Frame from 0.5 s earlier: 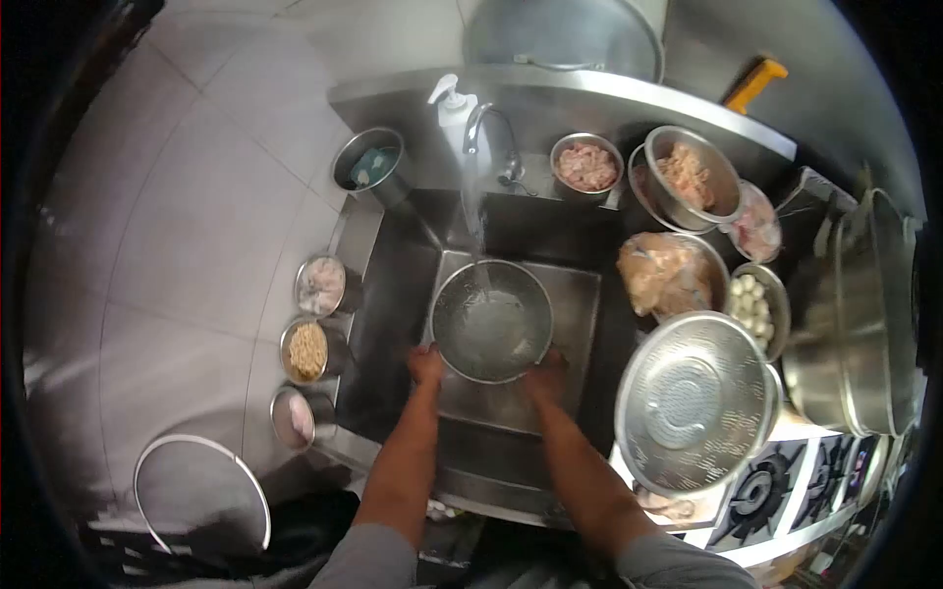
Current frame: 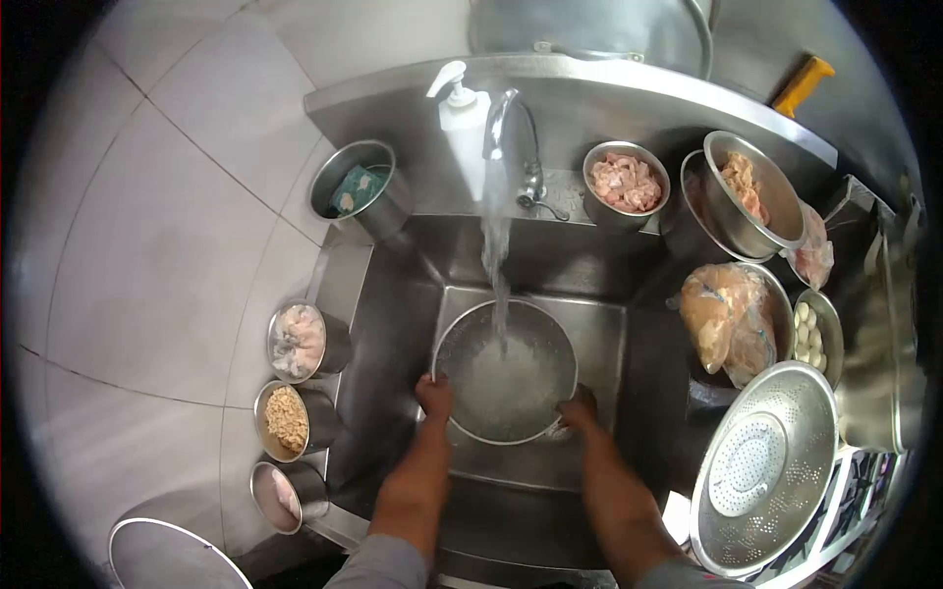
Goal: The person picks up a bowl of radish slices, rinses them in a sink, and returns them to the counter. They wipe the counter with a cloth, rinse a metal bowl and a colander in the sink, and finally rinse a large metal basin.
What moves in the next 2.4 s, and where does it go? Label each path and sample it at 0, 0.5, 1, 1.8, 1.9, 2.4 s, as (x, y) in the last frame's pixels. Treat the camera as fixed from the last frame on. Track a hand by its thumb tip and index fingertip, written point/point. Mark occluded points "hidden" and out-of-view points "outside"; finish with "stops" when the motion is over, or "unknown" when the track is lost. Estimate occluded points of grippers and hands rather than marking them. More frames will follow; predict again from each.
large round metal basin: (505, 371) (491, 396) (468, 515) hidden hidden hidden
left hand: (444, 369)/(442, 377) (410, 382)/(403, 395) (290, 449)/(292, 471) unknown
right hand: (558, 408)/(566, 389) (557, 443)/(560, 420) outside/(614, 560) unknown

